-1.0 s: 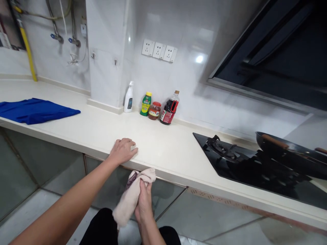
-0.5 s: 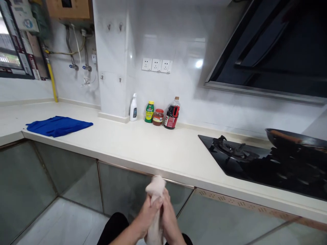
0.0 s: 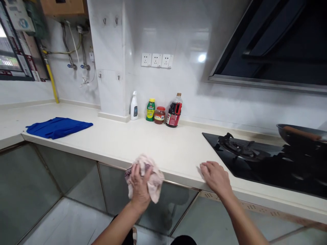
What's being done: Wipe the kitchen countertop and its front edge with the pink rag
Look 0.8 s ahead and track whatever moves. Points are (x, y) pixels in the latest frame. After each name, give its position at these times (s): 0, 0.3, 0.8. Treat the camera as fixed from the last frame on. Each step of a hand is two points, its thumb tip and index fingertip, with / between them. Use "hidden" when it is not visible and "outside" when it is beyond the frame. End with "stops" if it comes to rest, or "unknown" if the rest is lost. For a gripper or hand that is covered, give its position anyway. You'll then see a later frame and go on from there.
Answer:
pink rag: (165, 195) (170, 188) (171, 183)

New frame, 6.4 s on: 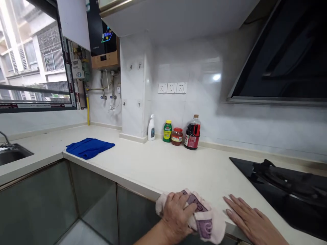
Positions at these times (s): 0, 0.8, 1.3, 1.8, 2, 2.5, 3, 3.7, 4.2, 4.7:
pink rag: (193, 214) (214, 208) (226, 204) (178, 198) (155, 185) (222, 213) (251, 231) (249, 228) (282, 218) hidden
right hand: (231, 220)/(224, 205) (277, 215)/(271, 205) (280, 213)/(270, 206) (281, 213)/(271, 205) (281, 212)/(274, 200) (277, 211)/(273, 200) (253, 214)/(249, 192) (259, 226)/(248, 200) (260, 218)/(259, 204) unknown

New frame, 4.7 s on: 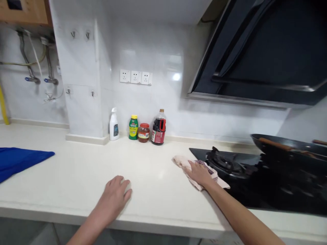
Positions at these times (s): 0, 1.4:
left hand: (127, 189)/(129, 186) (77, 184)/(79, 180)

